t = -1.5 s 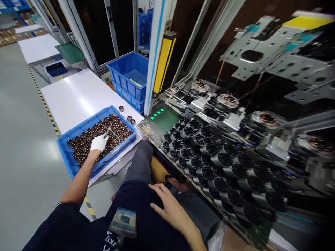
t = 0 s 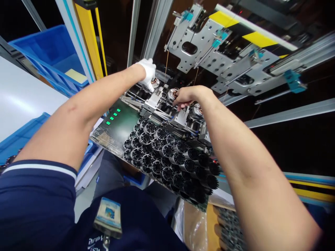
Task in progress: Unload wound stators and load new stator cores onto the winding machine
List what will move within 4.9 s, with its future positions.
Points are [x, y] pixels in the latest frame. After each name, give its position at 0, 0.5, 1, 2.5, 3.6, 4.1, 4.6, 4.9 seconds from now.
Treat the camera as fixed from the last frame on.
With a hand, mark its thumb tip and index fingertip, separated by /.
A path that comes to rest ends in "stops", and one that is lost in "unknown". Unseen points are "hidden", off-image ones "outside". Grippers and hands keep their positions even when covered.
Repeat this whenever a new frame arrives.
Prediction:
copper-wound stator: [154, 82] [144, 83] [122, 117] hidden [121, 111] stops
copper-wound stator: [167, 92] [162, 91] [129, 117] hidden [129, 115] stops
copper-wound stator: [198, 109] [198, 109] [198, 109] [210, 107] [219, 78] [115, 127] [116, 120] [117, 119]
copper-wound stator: [227, 125] [227, 125] [227, 125] [227, 122] [238, 121] [128, 123] stops
left hand: [156, 93]/[152, 81] [142, 96]/[135, 89] [118, 125]/[118, 119] [214, 114]/[209, 112] [212, 98]/[200, 84] [115, 135]/[111, 129] [115, 124]/[116, 122] [110, 120]/[118, 118]

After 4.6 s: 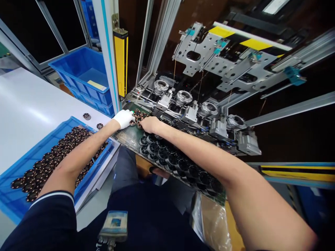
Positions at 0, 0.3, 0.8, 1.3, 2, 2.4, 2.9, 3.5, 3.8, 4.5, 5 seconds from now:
steel stator core with black caps: hidden hidden [157, 135] [160, 133] [172, 94] [175, 82] [167, 93] [223, 141] [231, 153] [218, 144] [188, 87]
steel stator core with black caps: hidden hidden [179, 148] [181, 145] [201, 106] [211, 104] [199, 109] [247, 148] [261, 166] [241, 150] [211, 97]
left hand: [132, 124]/[132, 122] [129, 120]/[134, 118] [158, 142]/[161, 133] [162, 138]/[158, 134] [175, 102]/[172, 90] [180, 93]/[179, 74] [170, 101]/[169, 88] [226, 168]/[230, 127] [233, 185]/[237, 138] [218, 164]/[219, 133] [186, 102]/[194, 80]

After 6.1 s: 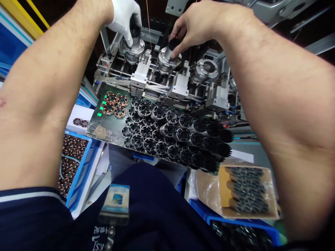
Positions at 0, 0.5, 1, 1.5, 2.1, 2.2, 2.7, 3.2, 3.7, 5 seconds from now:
steel stator core with black caps: [135, 36] [138, 45] [133, 41] stops
steel stator core with black caps: [173, 49] [168, 56] [172, 55] stops
steel stator core with black caps: hidden hidden [166, 130] [170, 139] [221, 200] [222, 191] [211, 128] [181, 69] [193, 40] [212, 53]
steel stator core with black caps: hidden hidden [186, 137] [184, 140] [304, 232] [297, 222] [299, 158] [240, 88] [270, 80] [264, 72]
left hand: [126, 52]/[134, 27] [143, 62]/[135, 35] [165, 136]/[170, 126] [174, 149]/[164, 142] [234, 241]/[236, 180] [231, 231]/[239, 173] [229, 158]/[230, 116] [182, 86]/[190, 63] [208, 48]/[208, 20] [212, 67]/[222, 46]
right hand: [170, 59]/[176, 40] [156, 76]/[162, 53] [180, 136]/[186, 131] [179, 141]/[181, 135] outside/[310, 198] outside/[298, 189] [283, 174]/[306, 135] [220, 98]/[237, 82] [256, 84]/[280, 66] [248, 81]/[265, 61]

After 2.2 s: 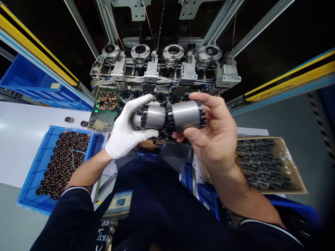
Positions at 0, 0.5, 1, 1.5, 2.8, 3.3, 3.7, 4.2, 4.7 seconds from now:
steel stator core with black caps: [153, 117] [152, 85] [151, 59] [146, 34] [176, 40] [180, 39] [178, 41] [173, 50] [173, 50]
steel stator core with black caps: [186, 116] [199, 83] [198, 60] [211, 46] [219, 42] [215, 46] [207, 52] stops
left hand: [162, 141]/[154, 99] [161, 99]/[158, 72] [153, 72]/[156, 53] [150, 37]/[147, 19] [174, 51]/[178, 33] [185, 55]/[183, 38] [176, 55]/[180, 36] [157, 54]/[163, 26] [111, 66]/[112, 45]
right hand: [180, 133]/[189, 98] [191, 96]/[202, 68] [186, 73]/[195, 56] [204, 52]/[212, 33] [209, 53]/[219, 34] [214, 50]/[222, 32] [201, 73]/[211, 42] [197, 75]/[207, 43] [192, 66]/[197, 44]

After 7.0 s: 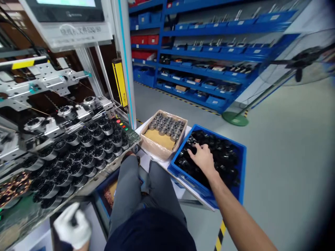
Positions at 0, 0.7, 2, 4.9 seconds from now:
bunch of bare steel stator cores: hidden [158, 122] [147, 201] [142, 177]
left hand: [99, 204]/[99, 193] [160, 125]/[157, 121] [146, 189]/[154, 200] [134, 163]/[146, 165]
right hand: [188, 149]/[193, 146] [189, 158]/[192, 156] [196, 163]/[197, 152] [147, 191]/[148, 176]

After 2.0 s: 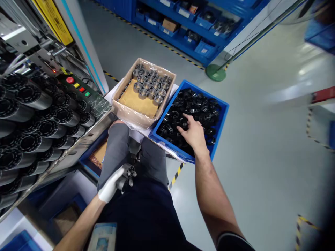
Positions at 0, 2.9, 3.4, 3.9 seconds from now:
bunch of bare steel stator cores: [126, 176] [116, 159] [120, 163] [124, 166]
left hand: [124, 165]/[134, 172] [102, 146]/[121, 143] unknown
right hand: [179, 127]/[182, 115] [122, 176]/[120, 164] [120, 178]/[121, 164] [126, 176]/[130, 166]

